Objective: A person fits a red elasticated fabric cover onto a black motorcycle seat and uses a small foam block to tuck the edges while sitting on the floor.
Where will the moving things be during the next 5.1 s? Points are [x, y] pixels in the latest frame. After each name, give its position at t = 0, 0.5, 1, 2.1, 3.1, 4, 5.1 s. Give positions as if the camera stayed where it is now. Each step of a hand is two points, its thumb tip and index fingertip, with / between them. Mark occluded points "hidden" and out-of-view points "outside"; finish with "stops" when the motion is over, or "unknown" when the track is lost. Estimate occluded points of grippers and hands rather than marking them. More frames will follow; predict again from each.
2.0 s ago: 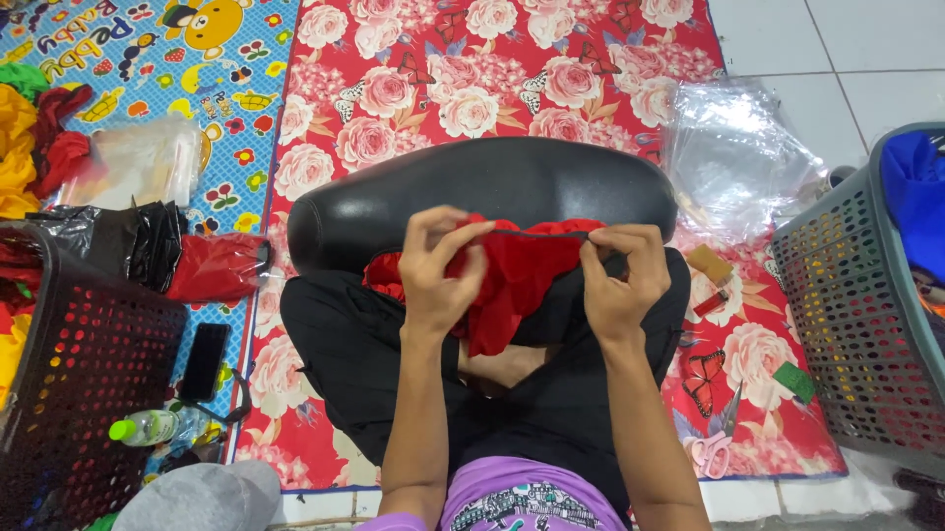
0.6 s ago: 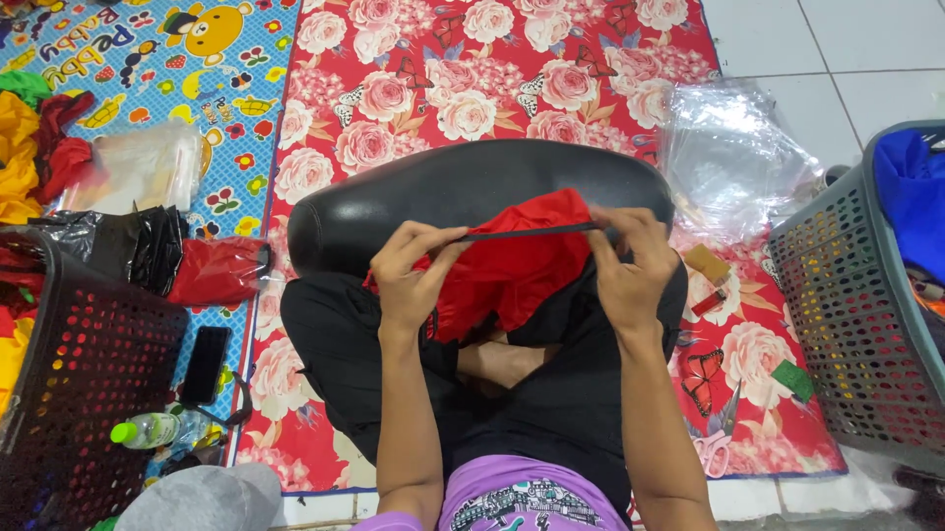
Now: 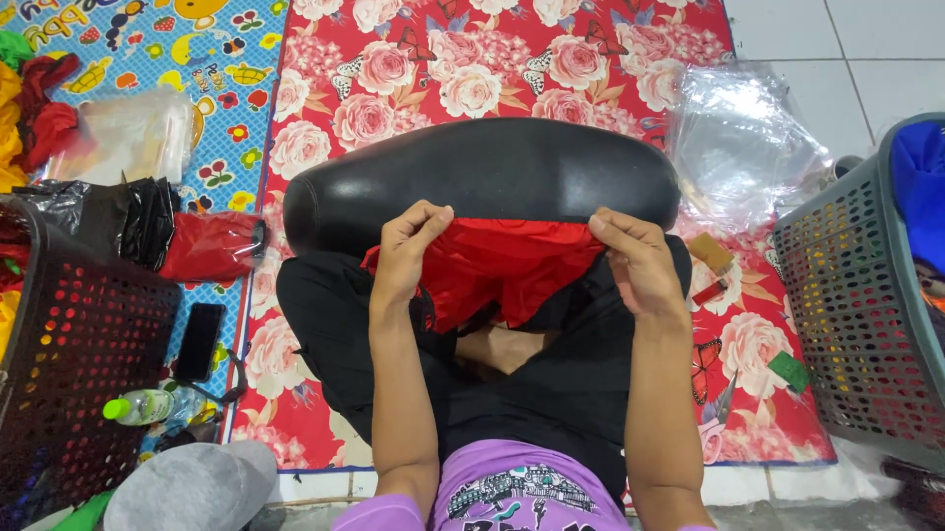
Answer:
red elasticated fabric seat cover: [505, 265] [503, 273] [518, 267] [522, 265] [517, 272] [525, 281] [513, 263]
left hand: [449, 209]/[455, 229] [485, 238]/[489, 226] [525, 249]/[520, 229] [431, 216]/[430, 220] [446, 217]/[447, 233] [525, 252]/[520, 228] [432, 212]/[439, 209]
right hand: [593, 217]/[590, 241] [554, 233]/[556, 224] [566, 229]/[555, 230] [638, 198]/[635, 192] [600, 216]/[597, 239] [569, 225]/[562, 230] [610, 206]/[605, 207]

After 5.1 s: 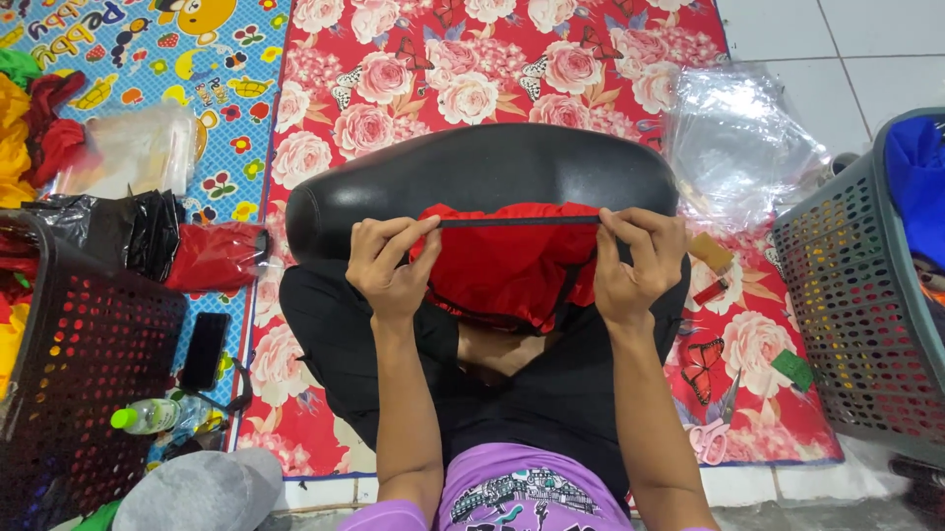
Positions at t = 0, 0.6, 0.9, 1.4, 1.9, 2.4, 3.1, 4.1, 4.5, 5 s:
red elasticated fabric seat cover: [511, 265] [509, 282] [504, 276] [510, 273] [513, 278] [513, 257] [525, 256] [529, 280] [530, 277] [544, 266]
left hand: [430, 216]/[436, 212] [463, 237]/[466, 251] [444, 224]/[448, 245] [458, 218]/[467, 203] [505, 226]/[509, 222] [462, 214]/[464, 212] [424, 215]/[434, 216] [471, 228]/[474, 246] [489, 231]/[491, 235] [524, 270]/[522, 225]
right hand: [607, 206]/[601, 208] [563, 234]/[555, 247] [578, 228]/[569, 242] [568, 225]/[564, 219] [537, 240]/[538, 241] [585, 224]/[581, 229] [632, 203]/[623, 212] [587, 235]/[584, 249] [577, 242]/[576, 243] [588, 219]/[587, 226]

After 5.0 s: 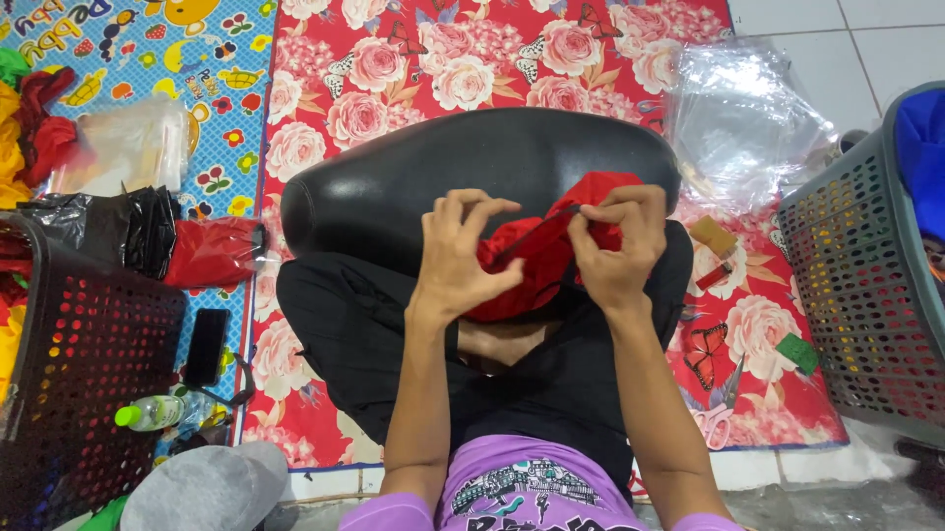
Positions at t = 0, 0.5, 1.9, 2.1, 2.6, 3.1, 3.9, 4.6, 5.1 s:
red elasticated fabric seat cover: [540, 251] [551, 226] [531, 249] [529, 251] [520, 266] [517, 273] [513, 261] [521, 251] [517, 251]
left hand: [520, 256]/[517, 209] [497, 215]/[506, 213] [437, 203]/[446, 206] [464, 209]/[471, 206] [494, 238]/[497, 233] [472, 228]/[474, 237] [476, 230]/[480, 203] [472, 208]/[480, 212] [436, 207]/[442, 211]
right hand: [586, 201]/[584, 209] [533, 226]/[540, 227] [627, 194]/[627, 198] [611, 197]/[610, 200] [539, 237]/[523, 213] [558, 202]/[539, 247] [551, 208]/[551, 210] [595, 190]/[589, 194] [603, 195]/[605, 193]

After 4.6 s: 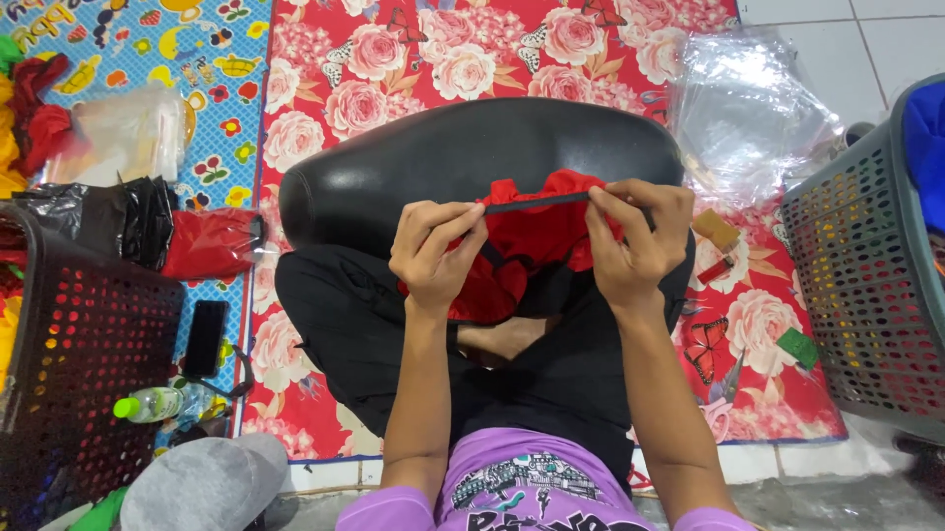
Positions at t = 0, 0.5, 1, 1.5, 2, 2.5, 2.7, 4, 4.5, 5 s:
left hand: [473, 202]/[482, 205] [437, 200]/[443, 204] [462, 210]/[468, 230] [474, 217]/[479, 218] [499, 251]/[504, 191] [470, 211]/[480, 214] [454, 207]/[464, 211] [447, 207]/[455, 231] [475, 219]/[483, 208] [521, 228]/[526, 223]
right hand: [598, 184]/[592, 188] [605, 189]/[608, 187] [578, 206]/[572, 227] [568, 209]/[561, 214] [574, 201]/[569, 200] [583, 199]/[577, 203] [596, 190]/[590, 192] [589, 207]/[586, 231] [581, 216]/[576, 205] [567, 213]/[558, 221]

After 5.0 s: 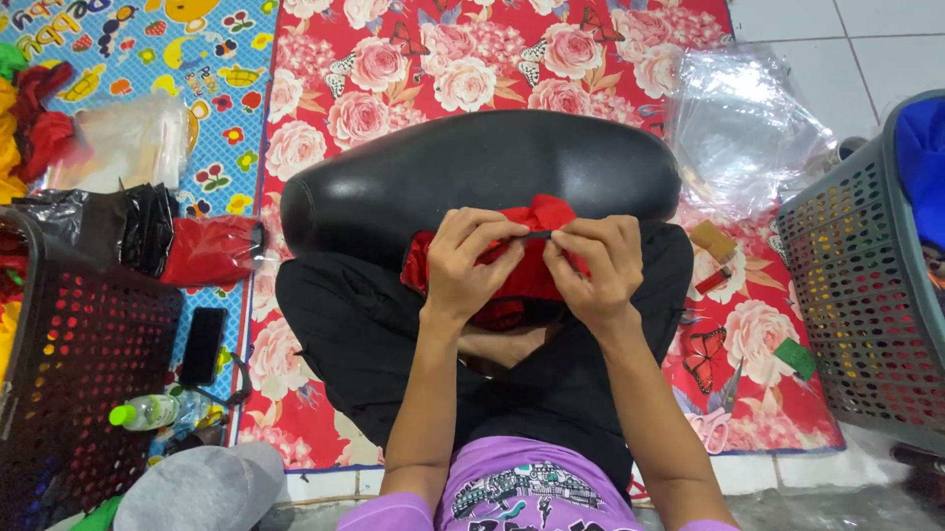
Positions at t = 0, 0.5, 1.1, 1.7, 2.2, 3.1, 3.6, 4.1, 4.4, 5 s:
left hand: [519, 233]/[525, 227] [475, 211]/[478, 215] [456, 209]/[459, 208] [455, 201]/[459, 216] [473, 229]/[496, 213] [448, 211]/[447, 210] [438, 213]/[443, 203] [443, 210]/[448, 234] [472, 226]/[471, 219] [490, 221]/[491, 225]
right hand: [564, 218]/[556, 226] [611, 197]/[598, 198] [603, 192]/[597, 187] [584, 204]/[579, 222] [596, 206]/[595, 203] [596, 200]/[595, 202] [602, 205]/[601, 199] [593, 207]/[579, 228] [561, 223]/[564, 221] [554, 215]/[553, 217]

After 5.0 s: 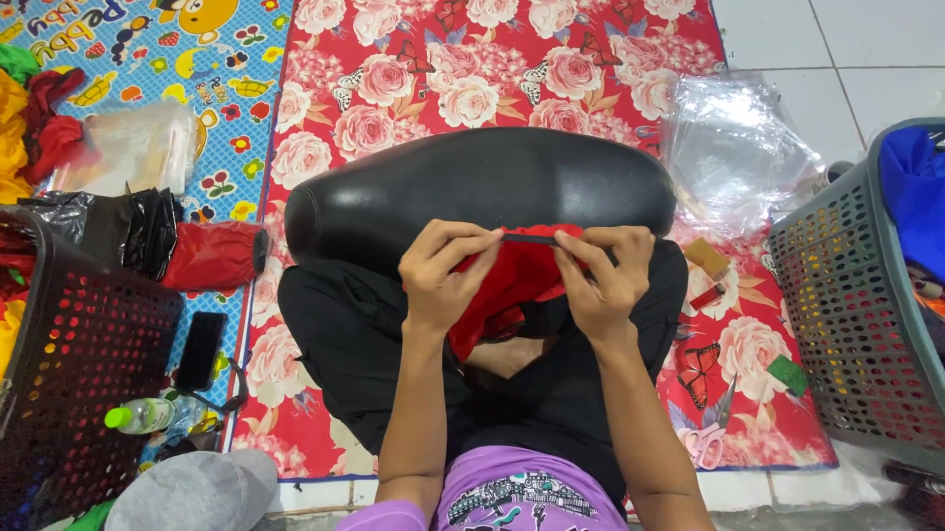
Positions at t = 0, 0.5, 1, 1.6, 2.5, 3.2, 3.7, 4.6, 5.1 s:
red elasticated fabric seat cover: [511, 280] [525, 248] [518, 254] [513, 280] [525, 240] [586, 228] [643, 205] [543, 156] [528, 194]
left hand: [497, 232]/[498, 236] [457, 221]/[457, 225] [457, 219]/[457, 216] [461, 215]/[461, 236] [411, 222]/[406, 194] [544, 288]/[523, 220] [324, 205]/[306, 215] [273, 196]/[268, 182] [270, 209]/[287, 170]
right hand: [559, 229]/[558, 231] [618, 204]/[615, 204] [612, 209]/[609, 202] [601, 220]/[587, 236] [750, 230]/[771, 225] [661, 172]/[680, 167] [790, 90]/[789, 66] [787, 123]/[771, 97] unknown

